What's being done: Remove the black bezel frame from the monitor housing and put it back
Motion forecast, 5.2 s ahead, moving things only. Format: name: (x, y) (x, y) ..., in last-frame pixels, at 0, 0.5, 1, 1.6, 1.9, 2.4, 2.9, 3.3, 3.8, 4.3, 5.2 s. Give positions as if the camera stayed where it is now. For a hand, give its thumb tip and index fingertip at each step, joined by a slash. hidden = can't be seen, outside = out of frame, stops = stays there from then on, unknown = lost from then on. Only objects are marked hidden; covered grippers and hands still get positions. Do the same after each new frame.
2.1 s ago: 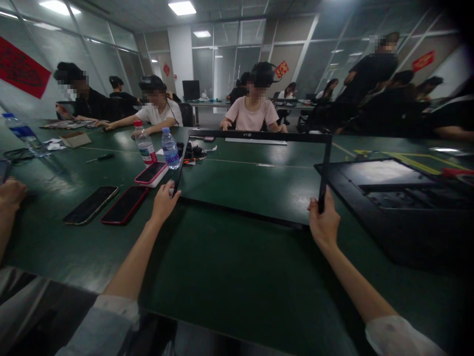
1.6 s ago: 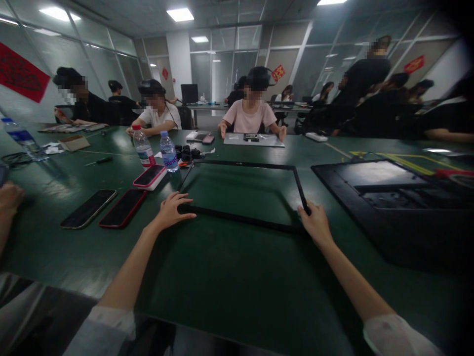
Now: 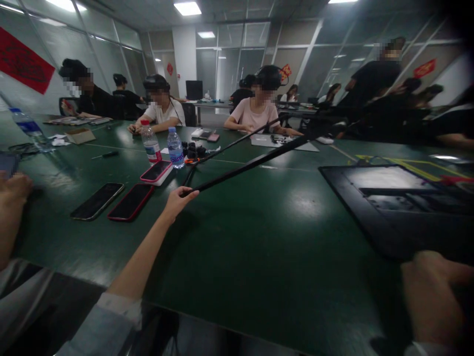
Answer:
black rectangular bezel frame: (256, 150) (249, 116) (270, 150) (246, 182) (243, 184) (242, 187) (242, 188) (243, 186) (243, 187) (244, 188) (245, 195)
left hand: (199, 192)/(194, 192) (191, 184)/(187, 186) (197, 193)/(190, 190) (198, 206)/(192, 200) (197, 208)/(192, 202) (184, 189)/(179, 181) (182, 192)/(180, 188) (183, 191)/(180, 188) (184, 190)/(180, 190) (183, 192)/(177, 197) (184, 194)/(175, 201)

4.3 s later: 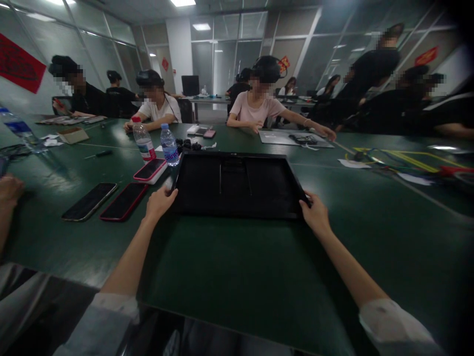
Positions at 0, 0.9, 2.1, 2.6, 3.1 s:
black rectangular bezel frame: (238, 184) (239, 191) hidden hidden (353, 146)
black monitor housing: (238, 186) (239, 193) hidden hidden (397, 195)

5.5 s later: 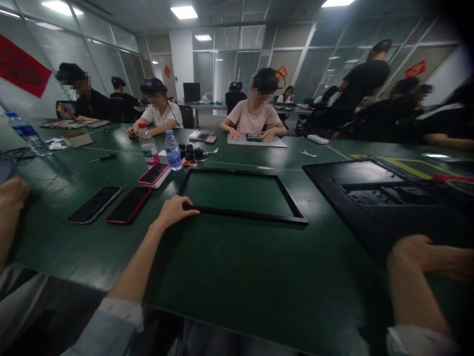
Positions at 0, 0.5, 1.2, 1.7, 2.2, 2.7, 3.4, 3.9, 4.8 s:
black rectangular bezel frame: (238, 194) (248, 168) (263, 149) (245, 175) (243, 184) (238, 189) stops
black monitor housing: (389, 203) (322, 197) (255, 190) (240, 188) stops
left hand: (198, 212)/(191, 208) (196, 200)/(190, 199) (194, 195)/(186, 194) (197, 204)/(189, 199) (195, 211)/(188, 205) (188, 198)/(184, 194) (181, 192)/(178, 196) (183, 191)/(179, 196) (183, 191)/(176, 182)

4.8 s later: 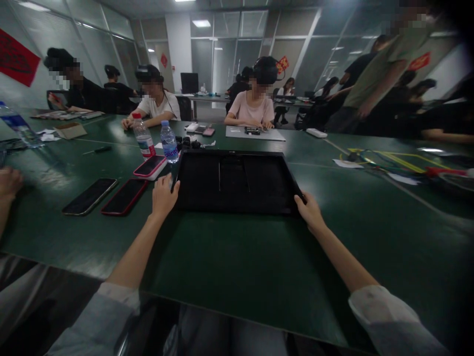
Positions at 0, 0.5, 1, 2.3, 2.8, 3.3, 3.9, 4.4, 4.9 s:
black rectangular bezel frame: (237, 180) (237, 180) (237, 181) hidden hidden (373, 156) (244, 171) (229, 181) (229, 186)
black monitor housing: (237, 182) (237, 182) (237, 183) hidden hidden (378, 194) stops
left hand: (179, 182)/(172, 174) (193, 190)/(189, 175) (186, 184)/(182, 174) (168, 182)/(167, 179) (168, 183)/(167, 179) (169, 182)/(168, 178) (178, 178)/(172, 170) (173, 186)/(174, 183) (177, 187)/(173, 182)

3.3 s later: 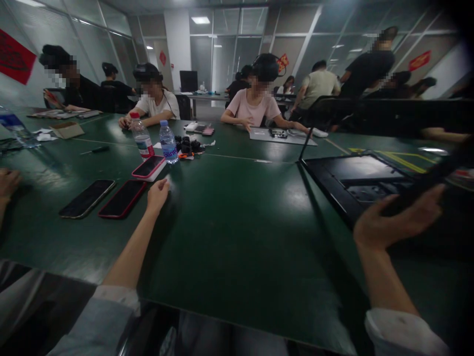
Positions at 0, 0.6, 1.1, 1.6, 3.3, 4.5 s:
black rectangular bezel frame: (378, 158) (245, 172) (229, 182) (229, 188) (239, 124) (241, 176)
black monitor housing: (381, 196) (381, 196) (381, 196) (381, 196) (327, 182) (239, 182)
left hand: (168, 183)/(167, 180) (177, 180)/(171, 172) (172, 188)/(173, 184) (176, 188)/(172, 183) (184, 183)/(179, 185) (194, 199)/(189, 193)
right hand: (388, 203)/(436, 189) (311, 192)/(322, 180) (292, 204)/(293, 193) (292, 204)/(290, 193) (335, 212)/(378, 210) (300, 199)/(300, 191)

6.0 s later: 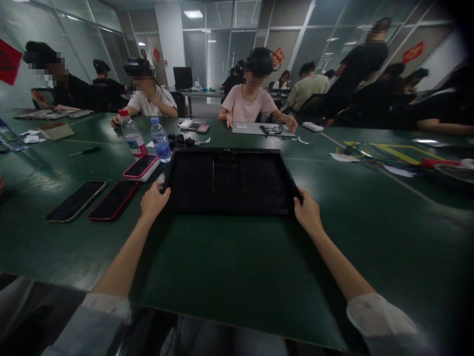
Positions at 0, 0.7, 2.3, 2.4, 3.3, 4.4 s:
black monitor housing: (231, 182) (231, 182) hidden hidden (389, 191) (389, 191)
left hand: (170, 189)/(163, 186) (182, 190)/(173, 175) (161, 184)/(161, 180) (161, 184)/(161, 180) (163, 182)/(163, 178) (165, 187)/(164, 185)

